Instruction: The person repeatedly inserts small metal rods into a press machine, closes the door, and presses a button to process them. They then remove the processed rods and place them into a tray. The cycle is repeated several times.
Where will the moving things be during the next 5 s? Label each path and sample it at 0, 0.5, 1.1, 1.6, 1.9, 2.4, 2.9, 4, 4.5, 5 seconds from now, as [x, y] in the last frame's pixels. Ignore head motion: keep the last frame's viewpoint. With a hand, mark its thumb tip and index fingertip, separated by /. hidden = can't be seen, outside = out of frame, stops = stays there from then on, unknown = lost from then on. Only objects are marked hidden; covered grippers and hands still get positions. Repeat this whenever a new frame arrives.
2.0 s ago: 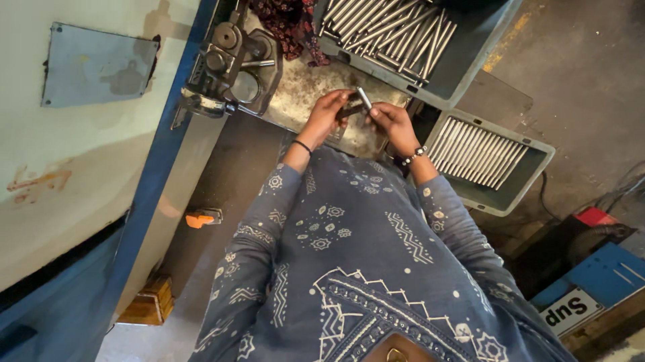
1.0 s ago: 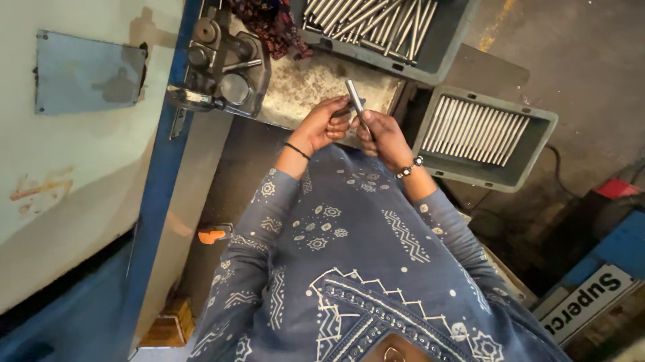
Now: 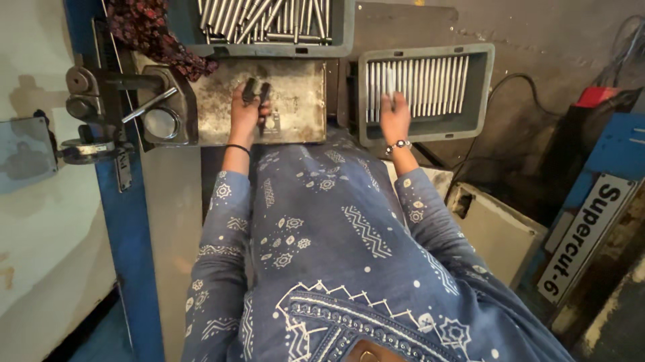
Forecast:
shiny machined metal rod: [391, 93] [393, 79] hidden hidden hidden hidden hidden hidden hidden hidden
small dark metal gauge: [256, 94] [236, 82] stops
small steel rod: hidden hidden hidden outside [200, 208] outside outside outside outside outside
blue sliding machine door with handle: [101, 337] [101, 337] [101, 337] [101, 337] [101, 337] [101, 337] outside outside outside outside
left hand: [264, 80]/[252, 59] [237, 101]/[220, 87] [198, 180]/[186, 179] outside outside outside outside outside outside outside
right hand: [378, 79]/[384, 78] [383, 58]/[385, 33] outside outside/[264, 2] [162, 182]/[170, 194] outside outside outside outside outside

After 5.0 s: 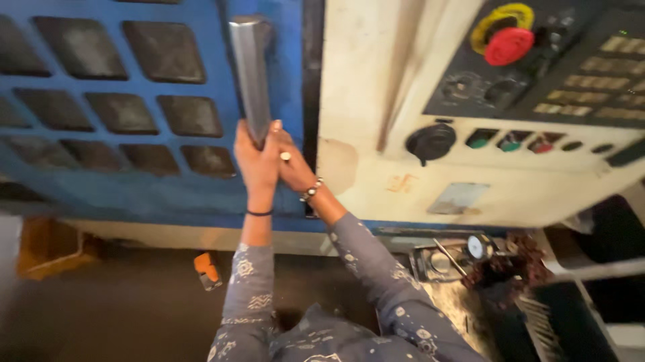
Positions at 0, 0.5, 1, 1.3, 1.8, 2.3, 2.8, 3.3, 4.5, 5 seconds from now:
blue sliding machine door with handle: [156, 113] [164, 117] [181, 119] [183, 120] [182, 121] [178, 119] stops

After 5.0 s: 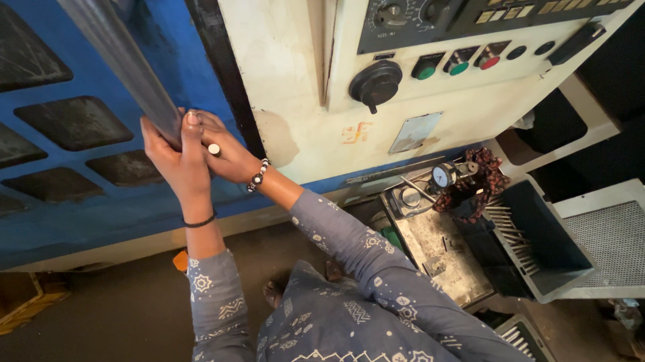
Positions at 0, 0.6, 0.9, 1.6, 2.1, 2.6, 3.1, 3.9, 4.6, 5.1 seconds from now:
small steel rod: [213, 149] [211, 149] [212, 149] [216, 148] [221, 145] [226, 147] [227, 149] [225, 148] [230, 143] [234, 148]
blue sliding machine door with handle: [74, 123] [73, 123] [72, 124] [62, 125] [45, 125] [24, 127] [24, 128] [9, 130] [16, 130] [20, 130]
left hand: [192, 115]/[177, 113] [191, 115]/[176, 111] [189, 115]/[175, 114] [193, 113]/[177, 112] [193, 115]/[177, 109] [195, 125]/[181, 113] [196, 124]/[181, 112] [195, 122]/[184, 113] [199, 120]/[184, 106] [206, 120]/[189, 111]
right hand: [197, 149]/[177, 128] [196, 149]/[176, 127] [195, 149]/[177, 133] [198, 147]/[182, 131] [203, 143]/[189, 127] [209, 131]/[194, 116] [209, 133]/[197, 113] [202, 142]/[192, 119] [211, 130]/[195, 115] [208, 131]/[196, 116]

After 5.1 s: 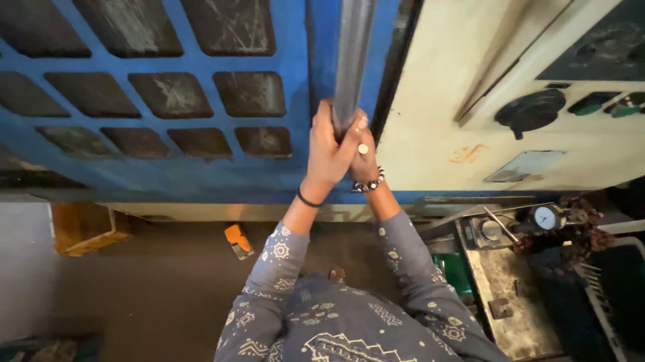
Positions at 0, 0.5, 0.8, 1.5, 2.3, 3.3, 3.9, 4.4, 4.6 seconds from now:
blue sliding machine door with handle: [212, 96] [212, 95] [213, 94] [214, 95] [223, 96] [231, 96] stops
right hand: [347, 128]/[336, 112] [351, 127]/[341, 113] [351, 125]/[338, 110] [351, 126]/[336, 111] [338, 138]/[331, 121] stops

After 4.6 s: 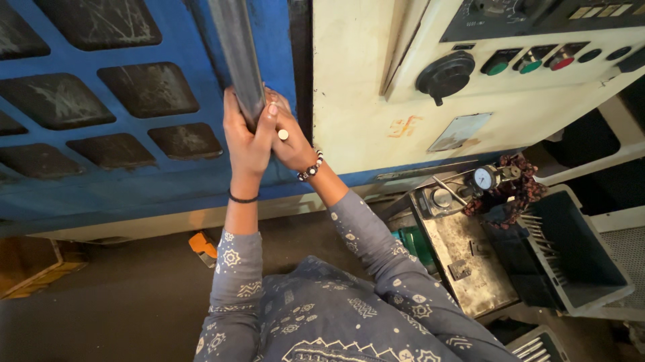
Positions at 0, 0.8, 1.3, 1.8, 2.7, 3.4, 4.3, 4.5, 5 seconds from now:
blue sliding machine door with handle: [116, 95] [114, 95] [116, 96] [119, 95] [147, 90] [144, 89] stops

